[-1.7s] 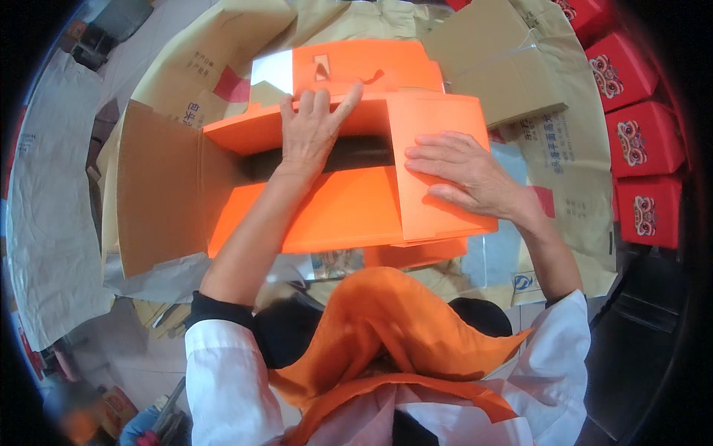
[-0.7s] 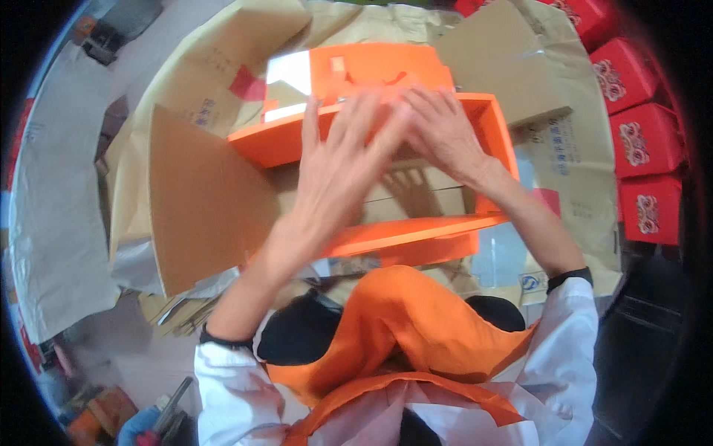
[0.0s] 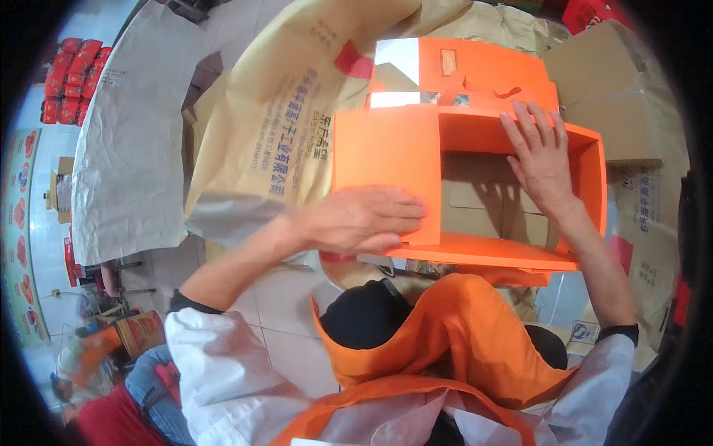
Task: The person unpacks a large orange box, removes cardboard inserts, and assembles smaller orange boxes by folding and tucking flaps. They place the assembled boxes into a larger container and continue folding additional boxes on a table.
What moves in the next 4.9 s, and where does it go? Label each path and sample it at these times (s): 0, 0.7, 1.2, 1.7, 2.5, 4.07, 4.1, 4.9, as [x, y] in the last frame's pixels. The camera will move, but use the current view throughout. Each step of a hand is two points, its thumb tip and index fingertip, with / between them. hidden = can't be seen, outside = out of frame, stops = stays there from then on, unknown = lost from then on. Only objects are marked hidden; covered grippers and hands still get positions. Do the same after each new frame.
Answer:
large orange gift box: [474, 187] [469, 188] [484, 194] [481, 192] [496, 189] [493, 190] [493, 187] [484, 188]
left hand: [394, 242]/[416, 221] [362, 189]/[358, 162] [351, 135]/[344, 105] [336, 168]/[333, 145] [520, 112]/[515, 89] [501, 111]/[496, 104] [502, 110]/[496, 104] [512, 118]/[496, 114]
right hand: [520, 157]/[507, 114] [522, 151]/[507, 111] [595, 150]/[614, 110] [584, 207]/[589, 178] [610, 117]/[611, 84] [650, 154]/[659, 146] [649, 154]/[658, 146] [633, 140]/[643, 150]

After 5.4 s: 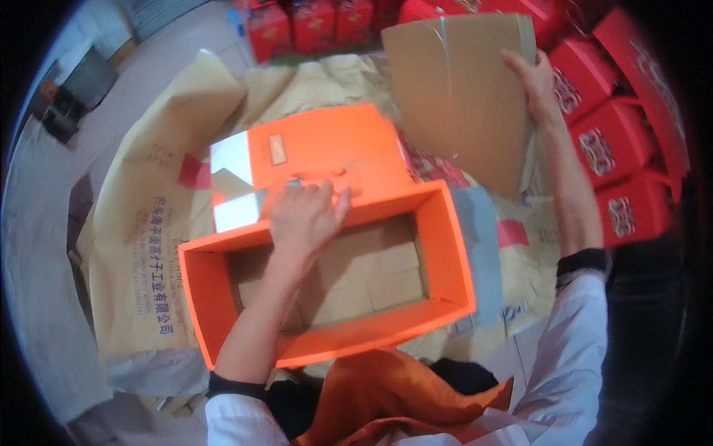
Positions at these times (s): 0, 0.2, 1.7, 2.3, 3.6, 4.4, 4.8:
strapped bundle of cardboard sheets: [462, 95] [520, 142] [559, 235] hidden [585, 236] stops
left hand: [344, 191]/[323, 199] [335, 191]/[314, 200] [518, 218]/[548, 218] [512, 219]/[546, 219] [523, 243]/[549, 242] [525, 250]/[556, 251] [536, 253]/[543, 251]
right hand: [506, 55]/[519, 51] [561, 74]/[562, 68] [547, 191]/[547, 169] unknown

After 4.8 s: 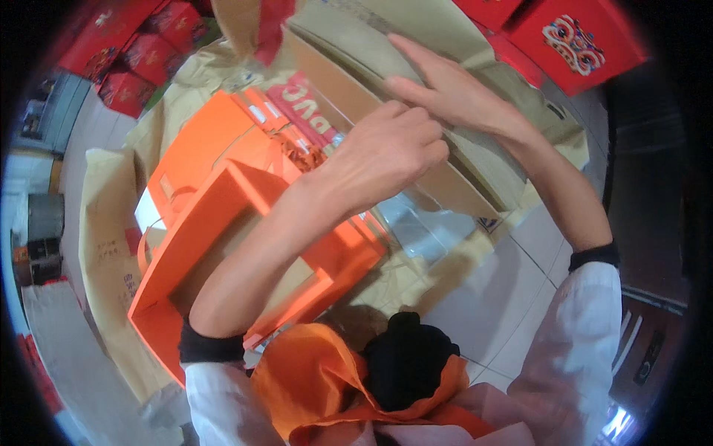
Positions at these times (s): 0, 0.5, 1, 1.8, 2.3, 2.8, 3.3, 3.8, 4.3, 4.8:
strapped bundle of cardboard sheets: [412, 111] [392, 136] [403, 166] [303, 255] [230, 252] [98, 228] stops
creased brown cardboard insert: [390, 132] [402, 114] [421, 100] [455, 103] [50, 149] [86, 175] [98, 160] [43, 178] [140, 213] [182, 192]
left hand: [421, 161]/[433, 152] [464, 145]/[470, 137] [486, 125]/[497, 108] [477, 56]/[555, 11] unknown
right hand: [391, 80]/[393, 38] [395, 91]/[393, 39] [388, 102]/[385, 42] [395, 102]/[383, 42] [423, 80]/[420, 19] outside [227, 84]/[213, 86] outside [195, 116]/[187, 89] [339, 203]/[328, 174]

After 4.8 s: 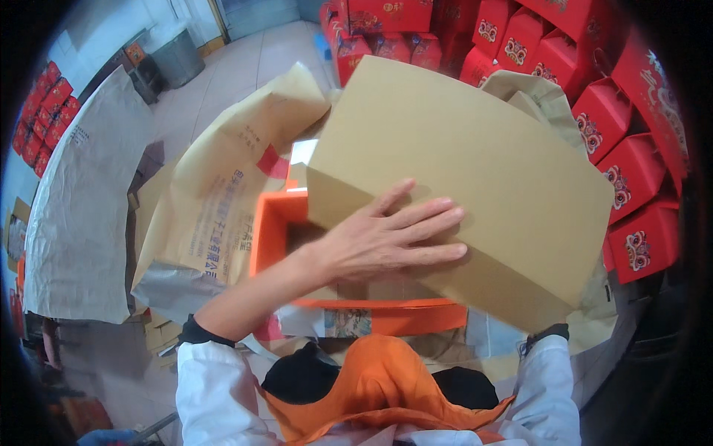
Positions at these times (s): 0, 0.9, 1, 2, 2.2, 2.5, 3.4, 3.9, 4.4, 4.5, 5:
large orange gift box: [334, 262] [334, 262] [334, 262] [334, 262] [334, 262] [334, 262] [334, 262] [334, 262] [334, 262] [334, 262] [415, 252]
creased brown cardboard insert: [462, 184] [396, 238] [394, 242] [383, 244] [376, 237] [373, 242] [396, 244] [390, 248] [372, 254] [366, 257] [382, 262]
left hand: [411, 256]/[458, 246] [332, 303]/[367, 259] [333, 299]/[369, 258] [278, 230]/[274, 211] [266, 225]/[261, 210] [276, 220]/[267, 199] [453, 236]/[454, 206] [410, 315]/[444, 292] [396, 286]/[417, 258] [393, 288]/[415, 263] [380, 272]/[398, 251]
right hand: [511, 261]/[508, 245] [477, 240]/[474, 230] [482, 227]/[479, 222] [496, 234]/[483, 224] [499, 233]/[484, 224] [485, 241]/[474, 228] [470, 247]/[450, 244] [465, 251]/[464, 231] [445, 295]/[447, 269] [438, 297]/[440, 269] [488, 294]/[492, 284]

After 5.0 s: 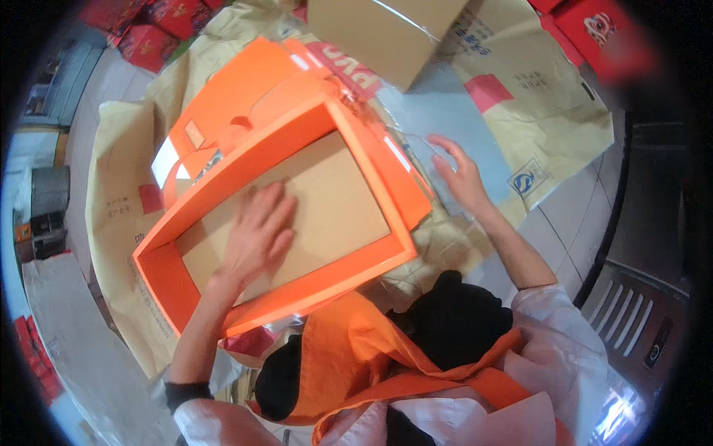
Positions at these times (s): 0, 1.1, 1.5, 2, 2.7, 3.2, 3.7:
large orange gift box: [278, 217] [277, 226] [281, 235] [260, 262] outside outside outside
creased brown cardboard insert: [287, 217] [97, 430] stops
left hand: [290, 233]/[290, 197] [286, 315]/[271, 282] [292, 318]/[292, 302] [317, 397]/[321, 402] unknown
right hand: [440, 162]/[439, 147] [450, 149]/[445, 124] [430, 195]/[424, 176] [544, 135]/[486, 94] outside outside outside

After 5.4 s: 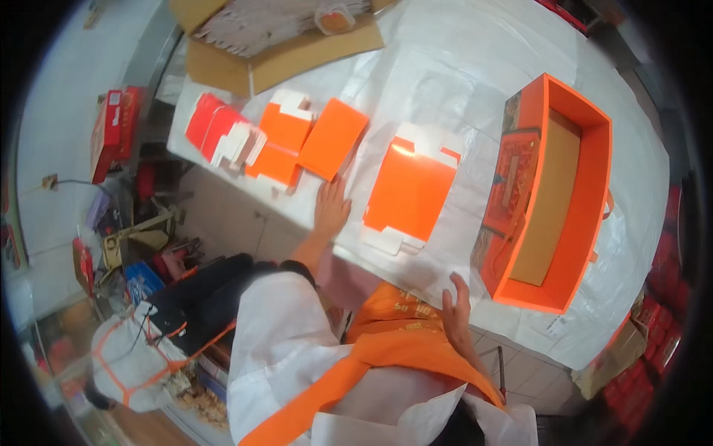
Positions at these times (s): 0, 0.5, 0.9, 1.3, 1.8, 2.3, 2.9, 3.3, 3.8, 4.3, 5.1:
flat orange box blank with white flaps: [410, 190] [410, 190] [410, 190] [410, 190] [410, 190] [410, 190] [410, 190] [410, 190] [410, 187] [390, 187] [416, 231]
left hand: [345, 201]/[340, 181] [341, 205]/[336, 182] [349, 206]/[347, 183] [349, 208]/[349, 186] [349, 210]/[351, 192] [349, 203]/[351, 191] [336, 163]/[314, 136] [340, 173]/[328, 153] [387, 209]/[378, 178] [360, 180]/[373, 171] [377, 217]/[388, 221]
right hand: [450, 296]/[453, 284] [426, 246]/[429, 233] [435, 247]/[438, 238] [436, 247]/[438, 238] [435, 249]/[437, 239] [437, 247]/[439, 238] [437, 246]/[440, 238] [439, 249]/[445, 239] [393, 230]/[404, 211] [398, 250]/[401, 236] [406, 279]/[410, 257]

